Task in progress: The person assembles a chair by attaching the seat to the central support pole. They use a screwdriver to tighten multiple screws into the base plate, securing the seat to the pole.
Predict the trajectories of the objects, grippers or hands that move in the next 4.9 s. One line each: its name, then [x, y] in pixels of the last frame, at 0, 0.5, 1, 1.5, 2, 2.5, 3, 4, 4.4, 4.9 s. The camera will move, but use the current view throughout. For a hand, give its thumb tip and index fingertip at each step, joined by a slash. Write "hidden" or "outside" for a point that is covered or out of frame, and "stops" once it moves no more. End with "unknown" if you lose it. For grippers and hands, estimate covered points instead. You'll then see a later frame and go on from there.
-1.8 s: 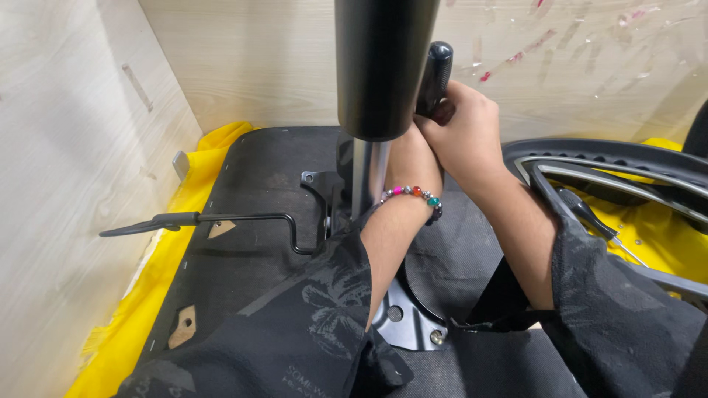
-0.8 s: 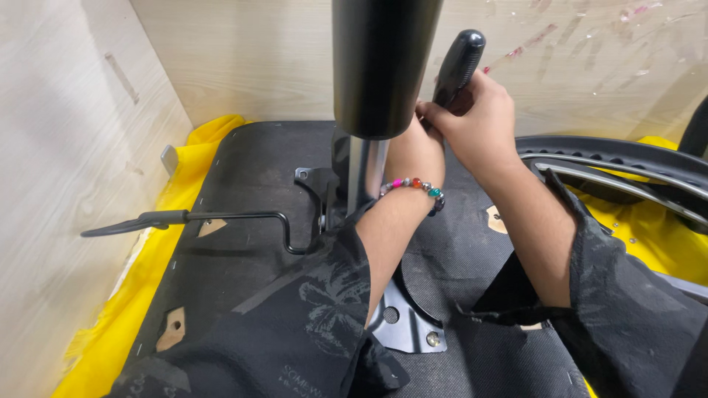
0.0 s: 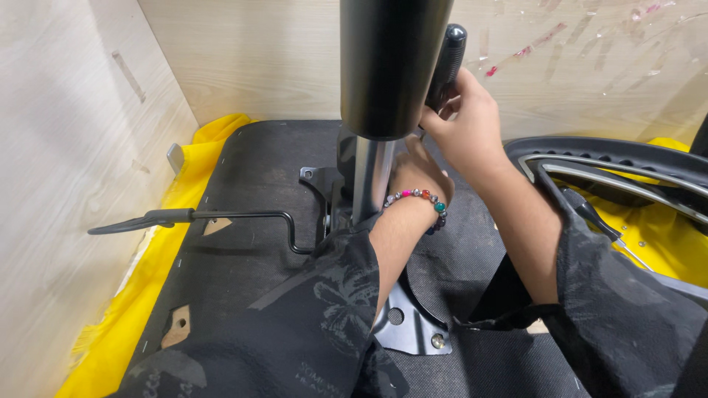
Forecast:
large black-handled screwdriver: [437, 95] [453, 98] [434, 95] [433, 97] [430, 113] [441, 93] [442, 92] [445, 91] [437, 87] [444, 99]
left hand: [441, 174]/[408, 140] [436, 170]/[408, 148] [441, 157]/[416, 132] [442, 147]/[424, 131] [442, 149]/[429, 132] [446, 147]/[431, 134] [446, 148]/[430, 138] [445, 146]/[429, 139] [441, 146]/[427, 139] [443, 136]/[429, 123]
right hand: [417, 108]/[433, 87] [431, 99]/[451, 79] [409, 112]/[438, 99] [410, 117]/[428, 73] [403, 124]/[416, 98] [423, 114]/[422, 102] [407, 126]/[425, 91] [413, 117]/[432, 85] [424, 109]/[422, 105] [423, 113]/[444, 93]

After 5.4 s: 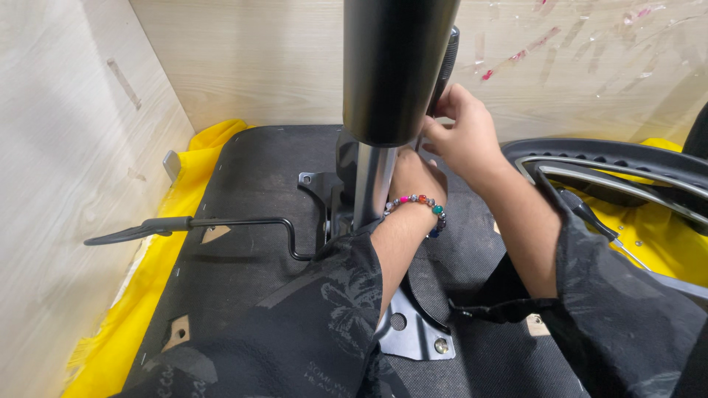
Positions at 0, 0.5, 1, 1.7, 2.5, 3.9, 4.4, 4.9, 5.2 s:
large black-handled screwdriver: [437, 97] [439, 90] [441, 96] [445, 105] [438, 100] [446, 105] [429, 109] [439, 101] [441, 98]
left hand: [431, 158]/[414, 153] [431, 159]/[416, 147] [433, 164]/[418, 144] [448, 138]/[442, 124] [426, 149]/[420, 133] [415, 159]/[420, 162] [423, 147]/[420, 149] [428, 145]/[426, 153] [426, 141]/[415, 135]
right hand: [420, 119]/[429, 109] [420, 117]/[414, 108] [405, 128]/[427, 81] [408, 126]/[424, 101] [411, 131]/[432, 105] [424, 121]/[432, 103] [419, 138]/[423, 116] [421, 120]/[434, 107] [417, 128]/[412, 114]

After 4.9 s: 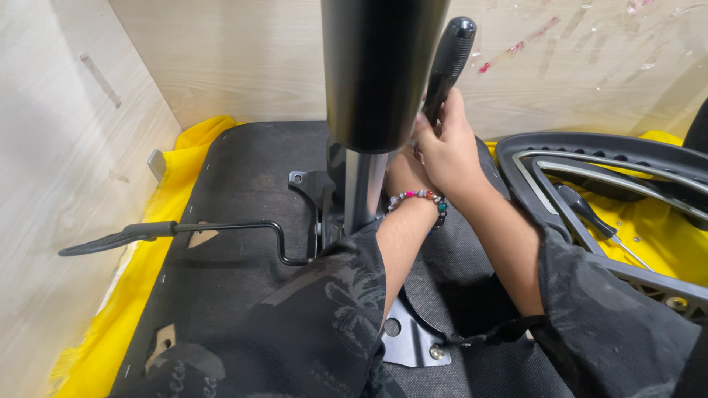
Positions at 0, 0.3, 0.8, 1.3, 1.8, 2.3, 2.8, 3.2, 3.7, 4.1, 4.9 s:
large black-handled screwdriver: [436, 94] [438, 91] [441, 86] [448, 93] [450, 82] [443, 90] [436, 97] [439, 95] [442, 93] [445, 92] [441, 96]
left hand: [424, 140]/[422, 148] [422, 136]/[411, 130] [428, 127]/[418, 127] [429, 129]/[419, 131] [427, 142]/[419, 139] [424, 156]/[420, 150] [414, 149]/[415, 142] [423, 142]/[419, 136] [429, 132]/[421, 127] [414, 145]/[406, 128] [423, 147]/[423, 136]
right hand: [416, 114]/[430, 100] [412, 123]/[407, 108] [408, 121]/[428, 79] [425, 110]/[447, 115] [427, 112]/[424, 105] [405, 118]/[422, 78] [414, 118]/[432, 97] [405, 123]/[410, 81] [412, 123]/[427, 102] [412, 114]/[424, 82] [407, 113]/[429, 87]

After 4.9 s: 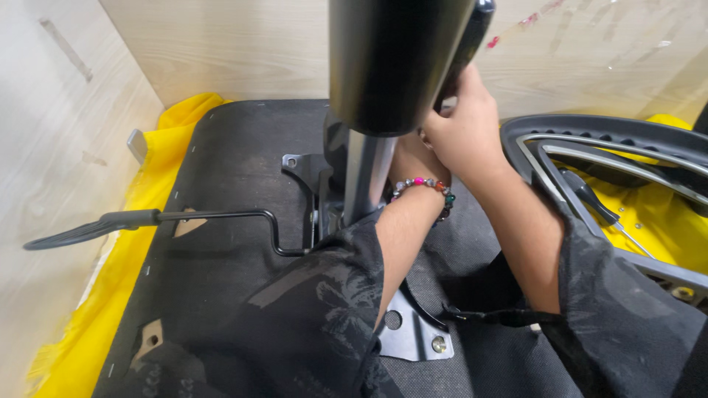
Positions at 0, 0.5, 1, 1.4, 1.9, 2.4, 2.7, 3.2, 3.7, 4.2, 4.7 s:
large black-handled screwdriver: [451, 77] [460, 76] hidden hidden hidden hidden hidden hidden hidden [468, 86] [565, 146]
left hand: [428, 133]/[428, 121] [428, 122]/[420, 106] [431, 124]/[424, 112] [430, 127]/[423, 116] [427, 129]/[421, 119] [432, 129]/[424, 121] [432, 130]/[424, 122] [432, 134]/[425, 127] [436, 133]/[428, 127] [435, 143]/[429, 136] [444, 183]/[438, 158]
right hand: [414, 96]/[438, 66] [430, 105]/[443, 74] [418, 105]/[446, 44] [417, 92]/[431, 49] [413, 106]/[417, 93] [413, 111]/[417, 82] [421, 96]/[448, 72] [419, 111]/[417, 98] [411, 105]/[420, 87] [440, 101]/[462, 81] [547, 128]/[546, 147]

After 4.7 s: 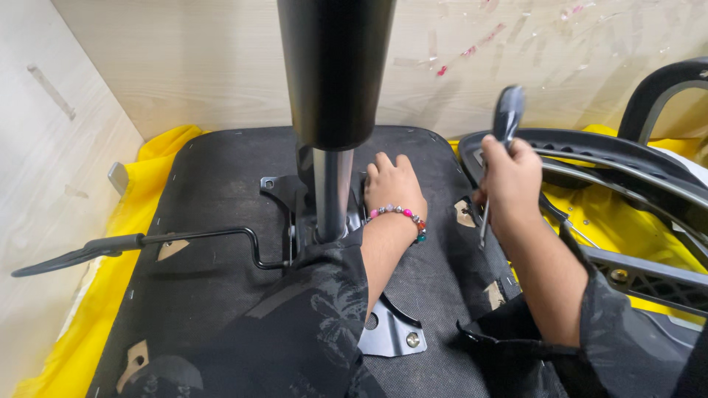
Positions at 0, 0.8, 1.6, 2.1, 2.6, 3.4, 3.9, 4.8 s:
large black-handled screwdriver: [498, 153] [423, 209] [421, 231] stops
silver screw: hidden hidden hidden hidden hidden [553, 308] [502, 307] [226, 215]
left hand: [407, 192]/[400, 170] [406, 213]/[387, 172] [429, 230]/[433, 191] [473, 289]/[458, 259] [561, 342]/[555, 316] [556, 361]/[561, 341] [521, 325]/[505, 305] [234, 221]/[227, 214]
right hand: [487, 138]/[488, 154] [401, 224]/[429, 187] [443, 230]/[444, 201] [518, 275]/[505, 251] [547, 336]/[528, 301] [558, 319]/[557, 311] [514, 324]/[498, 315] [420, 256]/[446, 227]

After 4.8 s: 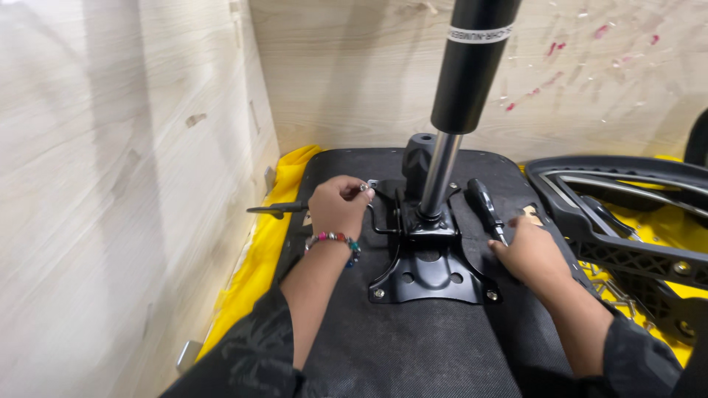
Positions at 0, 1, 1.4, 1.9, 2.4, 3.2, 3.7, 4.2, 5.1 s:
large black-handled screwdriver: [492, 223] [492, 223] [492, 223] [492, 223] [492, 223] [492, 223] [492, 223] [508, 230] outside
silver screw: [364, 188] [362, 167] [362, 173] [363, 180] [364, 185] [366, 187] [353, 149] [433, 180] [565, 289]
left hand: [368, 192]/[364, 187] [365, 166]/[361, 164] [366, 177]/[361, 178] [366, 175]/[363, 183] [363, 175]/[369, 183] [365, 176]/[368, 183] [361, 150]/[356, 150] [441, 181]/[436, 179] [567, 295]/[569, 282]
right hand: [492, 243]/[514, 224] [415, 198]/[431, 187] [414, 203]/[433, 190] [421, 227]/[431, 195] [448, 178]/[452, 172] [402, 177]/[429, 157] [482, 202]/[498, 188] [503, 231]/[509, 247] [688, 280]/outside

